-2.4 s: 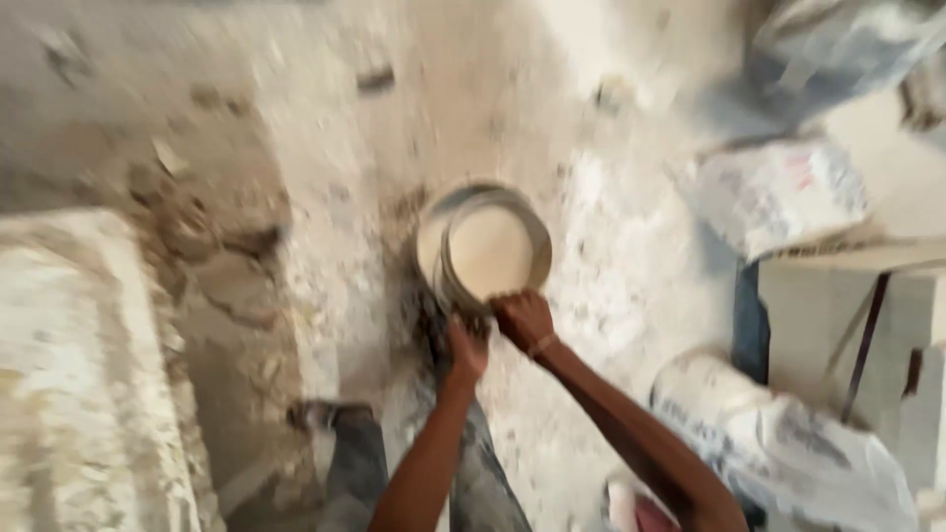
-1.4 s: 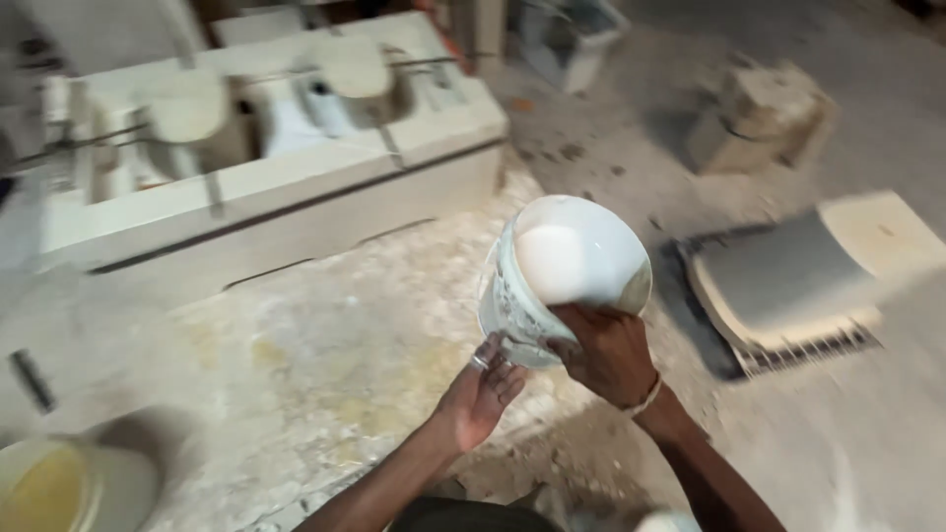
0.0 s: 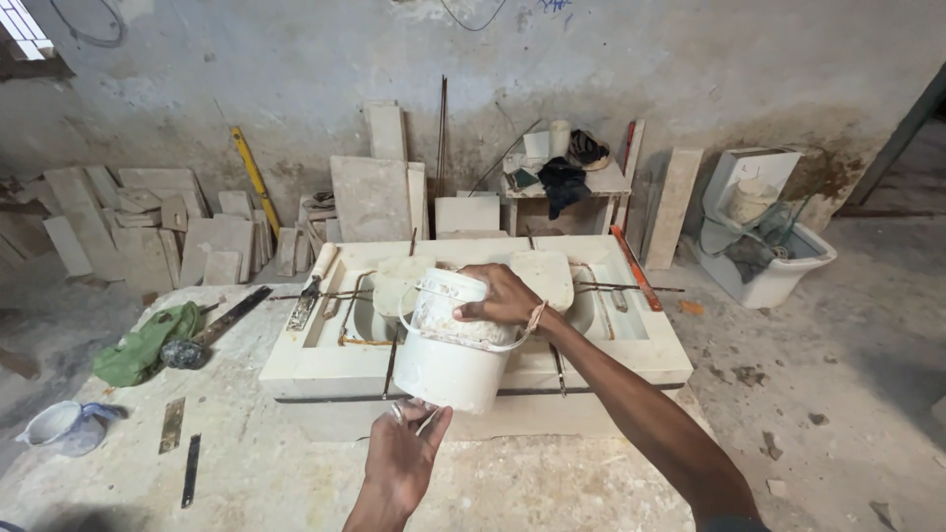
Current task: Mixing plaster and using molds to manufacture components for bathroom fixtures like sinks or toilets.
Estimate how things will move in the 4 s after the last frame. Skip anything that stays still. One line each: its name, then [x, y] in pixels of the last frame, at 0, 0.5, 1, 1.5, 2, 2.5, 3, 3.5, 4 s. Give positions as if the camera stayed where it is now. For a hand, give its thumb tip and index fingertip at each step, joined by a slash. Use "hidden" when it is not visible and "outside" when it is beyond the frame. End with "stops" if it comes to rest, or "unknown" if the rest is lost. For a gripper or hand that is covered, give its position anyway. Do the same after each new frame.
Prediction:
small white plastic bucket: [455, 343] [454, 333] [453, 316] [446, 292] [450, 262] [448, 278] [564, 394] outside outside
left hand: [420, 408]/[416, 406] [421, 400]/[418, 389] [421, 376]/[415, 354] [420, 338]/[414, 302] [437, 290]/[431, 251] [433, 361]/[409, 320] [522, 497]/[529, 492] outside outside
right hand: [459, 318]/[455, 288] [464, 305]/[463, 283] [471, 281]/[471, 263] [481, 258]/[477, 238] [513, 236]/[503, 218] [477, 268]/[480, 235] [578, 471]/[575, 429] outside outside

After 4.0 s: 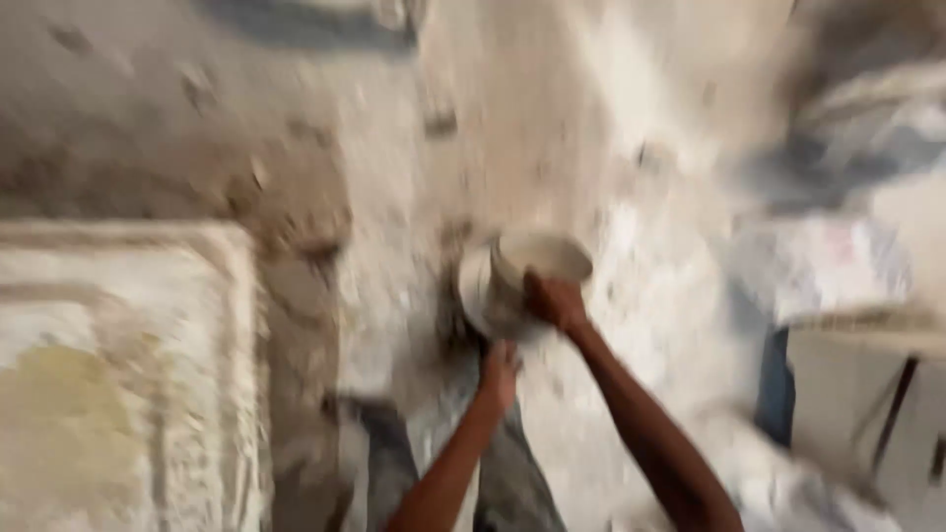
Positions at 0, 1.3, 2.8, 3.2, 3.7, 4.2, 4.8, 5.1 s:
small white plastic bucket: [535, 281] [523, 272] outside outside outside outside hidden hidden
left hand: [497, 337]/[503, 334] [527, 322]/[521, 320] outside outside outside outside unknown
right hand: [522, 294]/[529, 278] [526, 290]/[531, 288] outside unknown

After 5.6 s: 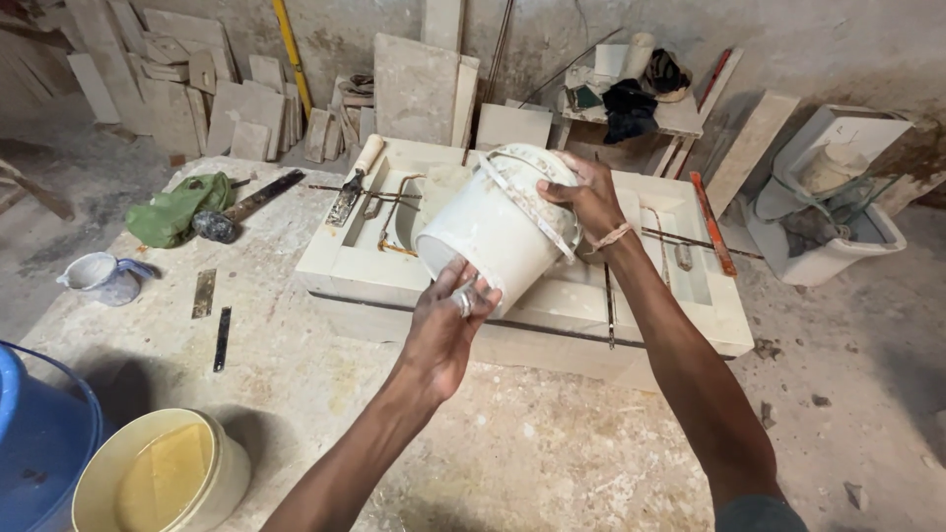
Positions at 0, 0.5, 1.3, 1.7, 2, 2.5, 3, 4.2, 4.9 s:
small white plastic bucket: [498, 229] [491, 186] [492, 183] [492, 304] [563, 428] outside outside outside outside
left hand: [484, 304]/[466, 260] [478, 248]/[466, 196] [469, 267]/[450, 218] [460, 419]/[459, 403] [500, 520]/[503, 506] outside outside outside outside
right hand: [539, 189]/[539, 158] [556, 158]/[556, 130] [547, 169]/[556, 129] [492, 361]/[488, 312] [539, 478]/[546, 431] outside outside outside outside

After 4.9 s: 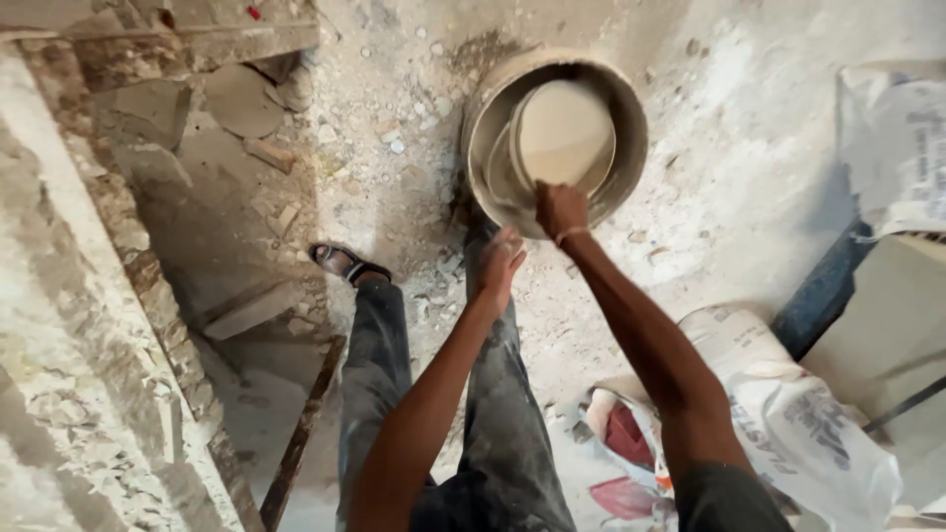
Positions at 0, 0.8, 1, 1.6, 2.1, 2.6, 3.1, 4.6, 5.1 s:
small white plastic bucket: [556, 143] [498, 339] [220, 511] outside outside outside outside outside outside
left hand: [510, 241]/[509, 224] [456, 343]/[482, 324] [370, 433]/[385, 404] outside outside outside outside outside outside
right hand: [543, 196]/[539, 194] outside outside outside outside outside outside outside unknown

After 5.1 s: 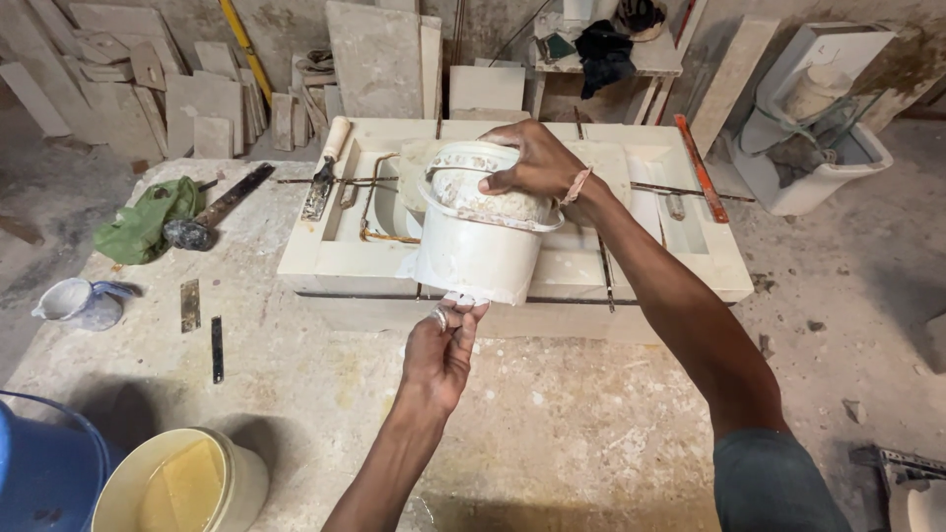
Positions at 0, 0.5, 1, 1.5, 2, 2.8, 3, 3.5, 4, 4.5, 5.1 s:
small white plastic bucket: [480, 225] [479, 223] [479, 219] [483, 205] [492, 186] [579, 429] [653, 513] outside outside hidden hidden
left hand: [460, 317]/[462, 299] [455, 314]/[459, 293] [454, 307]/[459, 275] [459, 272]/[463, 238] [480, 245]/[483, 197] [506, 515]/[520, 495] outside/[527, 525] outside outside outside outside
right hand: [484, 193]/[475, 162] [488, 184]/[479, 156] [494, 174]/[489, 153] [515, 149]/[504, 127] [554, 136]/[537, 120] [560, 460]/[566, 405] [625, 510]/[649, 466] outside outside outside outside

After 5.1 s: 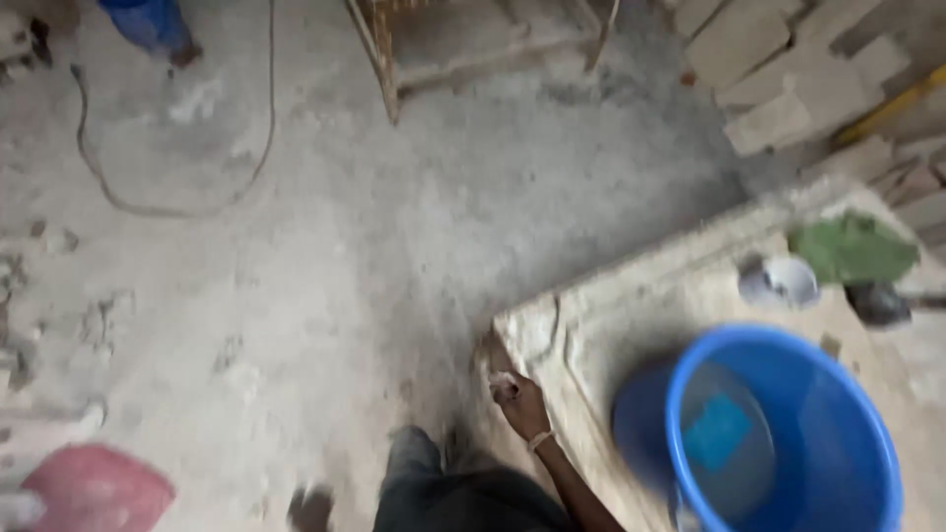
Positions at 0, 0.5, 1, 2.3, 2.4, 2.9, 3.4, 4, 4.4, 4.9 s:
thin bent metal rod: hidden hidden hidden outside outside outside outside [488, 79] [611, 84] [772, 64]
thin bent metal rod: hidden hidden hidden outside outside outside outside [440, 6] [632, 44] [868, 25]
left hand: [335, 460]/[327, 440] [411, 242]/[406, 234] outside outside outside outside outside [466, 68]/[458, 65] [613, 94]/[616, 98] [777, 74]/[792, 77]
right hand: [499, 389]/[496, 373] [503, 162]/[499, 157] outside outside outside outside outside [429, 28]/[425, 33] [629, 64]/[632, 71] [874, 34]/[881, 44]

